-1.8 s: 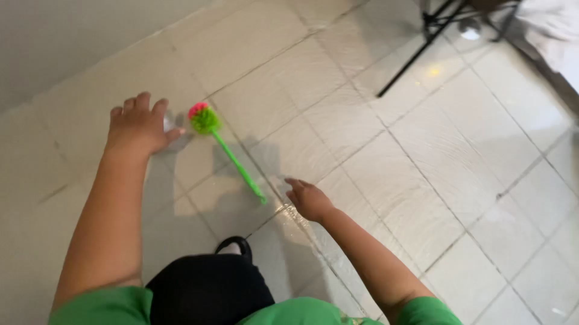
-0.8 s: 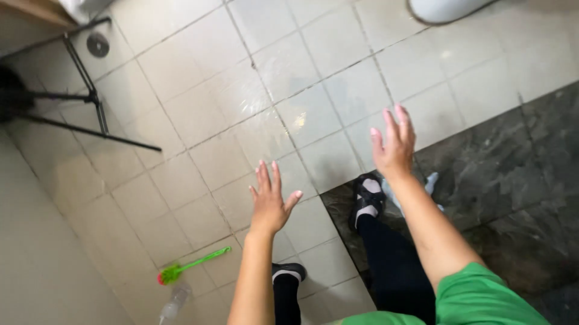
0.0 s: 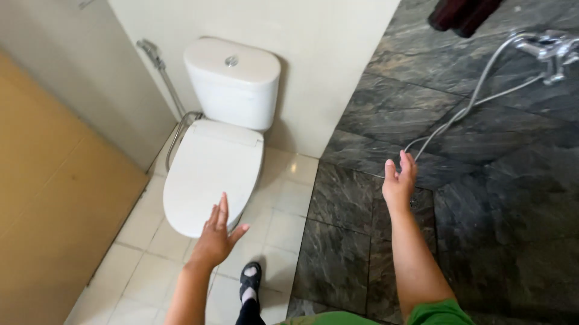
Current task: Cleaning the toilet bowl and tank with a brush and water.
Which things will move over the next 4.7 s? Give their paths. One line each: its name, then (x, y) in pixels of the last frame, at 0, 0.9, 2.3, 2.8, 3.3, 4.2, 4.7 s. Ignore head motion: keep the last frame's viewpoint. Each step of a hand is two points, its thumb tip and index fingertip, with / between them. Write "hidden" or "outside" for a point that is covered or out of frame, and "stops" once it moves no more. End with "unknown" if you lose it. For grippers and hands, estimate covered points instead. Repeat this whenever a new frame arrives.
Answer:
chrome handheld shower head with hose: (552, 38) (552, 38) outside outside outside outside (49, 316)
chrome faucet lever: (563, 56) (563, 56) (563, 56) (563, 56) (575, 50) hidden hidden
left hand: (247, 228)/(221, 194) (405, 83)/(406, 74) outside outside outside (428, 251)/(434, 259) outside
right hand: (388, 162)/(401, 150) (570, 75)/(577, 78) outside outside (547, 224)/(558, 237) outside outside

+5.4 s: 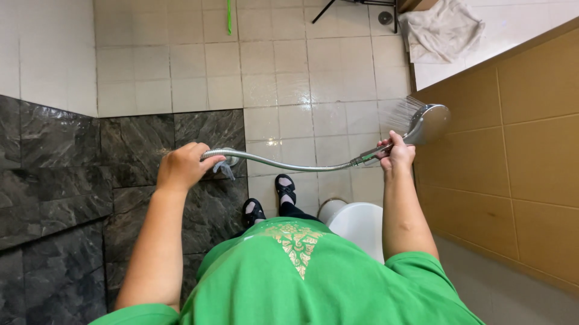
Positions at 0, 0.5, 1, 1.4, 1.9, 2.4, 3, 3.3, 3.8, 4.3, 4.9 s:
chrome handheld shower head with hose: (407, 139) (428, 202) (388, 183) (390, 153) (421, 84) (411, 22) outside outside outside outside outside
left hand: (223, 158)/(206, 153) (236, 166)/(222, 158) (215, 164)/(203, 159) (212, 157)/(203, 150) (234, 119)/(222, 118) (232, 85)/(218, 87) (234, 37)/(224, 42) (234, 29)/(225, 35) (233, 36)/(222, 40) (252, 18)/(241, 22) (245, 15)/(238, 14)
right hand: (393, 131)/(396, 136) (415, 186)/(420, 188) (378, 168)/(379, 170) (378, 141)/(384, 145) (401, 75)/(409, 80) (397, 19)/(401, 24) outside outside outside outside outside

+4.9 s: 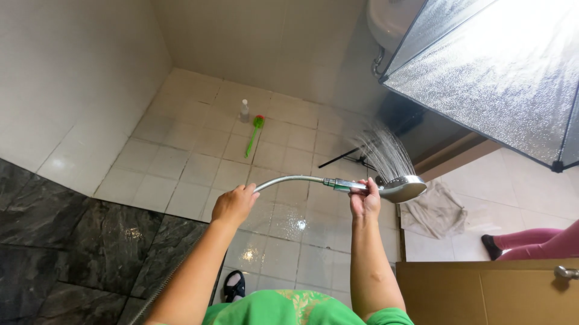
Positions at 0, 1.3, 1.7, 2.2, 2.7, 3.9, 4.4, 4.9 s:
chrome handheld shower head with hose: (380, 190) (379, 182) (360, 157) (371, 161) (392, 199) (392, 198) (414, 221) (407, 256)
left hand: (258, 194)/(252, 191) (262, 197)/(256, 191) (247, 186)/(242, 180) (259, 195)/(254, 189) (274, 205)/(268, 200) (272, 226)/(267, 216) (236, 268)/(236, 255) (192, 299)/(179, 302)
right hand: (372, 179)/(369, 183) (371, 176)/(372, 180) (351, 150)/(352, 154) (362, 157)/(365, 159) (386, 191)/(384, 193) (384, 188)/(381, 193) (405, 208)/(404, 214) (397, 237)/(396, 244)

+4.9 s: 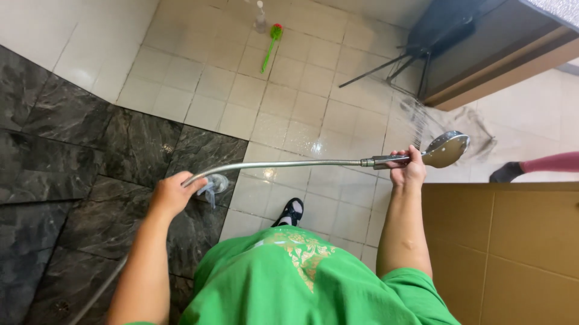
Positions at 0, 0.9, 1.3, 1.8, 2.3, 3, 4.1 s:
chrome handheld shower head with hose: (422, 158) (364, 249) (388, 279) (379, 272) (340, 246) (376, 247) (353, 221)
left hand: (204, 180)/(194, 183) (148, 217)/(142, 208) (176, 232)/(172, 222) (163, 228)/(159, 218) (130, 224)/(122, 215) (168, 230)/(163, 219) (148, 220)/(143, 210)
right hand: (415, 146)/(411, 153) (372, 221)/(370, 227) (395, 245)/(394, 252) (386, 239)/(386, 246) (343, 216)/(344, 221) (379, 215)/(379, 220) (356, 194)/(352, 200)

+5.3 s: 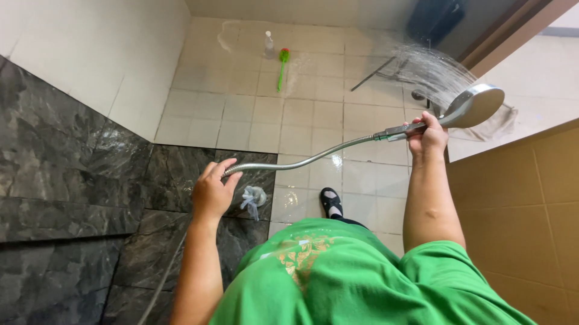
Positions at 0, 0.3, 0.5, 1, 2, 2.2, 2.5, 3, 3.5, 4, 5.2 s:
chrome handheld shower head with hose: (441, 123) (457, 95) (460, 85) (433, 69) (419, 61) (416, 68) (428, 55) (412, 63) (416, 61) (435, 49) (391, 62)
left hand: (239, 172)/(233, 160) (269, 143)/(264, 131) (276, 128)/(270, 117) (322, 129)/(309, 134) (308, 120)/(298, 122) (302, 125)/(294, 127) (311, 116)/(302, 116) (303, 124)/(291, 127) (305, 118)/(295, 121) (313, 102)/(304, 106) (295, 133)/(284, 135)
right hand: (426, 113)/(428, 114) (436, 94)/(436, 97) (437, 92)/(437, 95) (412, 78)/(412, 80) (401, 71)/(401, 74) (396, 78)/(396, 80) (408, 63)/(407, 66) (389, 72)/(389, 75) (393, 70)/(394, 73) (415, 56)/(415, 59) (376, 76)/(376, 77)

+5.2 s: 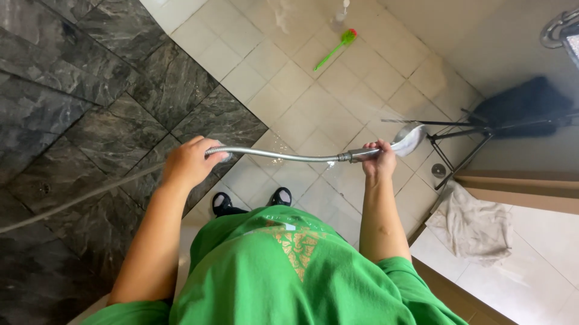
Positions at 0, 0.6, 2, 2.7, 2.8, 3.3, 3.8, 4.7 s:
chrome handheld shower head with hose: (389, 149) (405, 143) outside outside outside outside outside outside
left hand: (225, 154)/(217, 146) (242, 137)/(235, 132) outside outside outside outside outside outside
right hand: (381, 142)/(380, 143) (390, 138)/(392, 138) outside outside outside outside outside outside

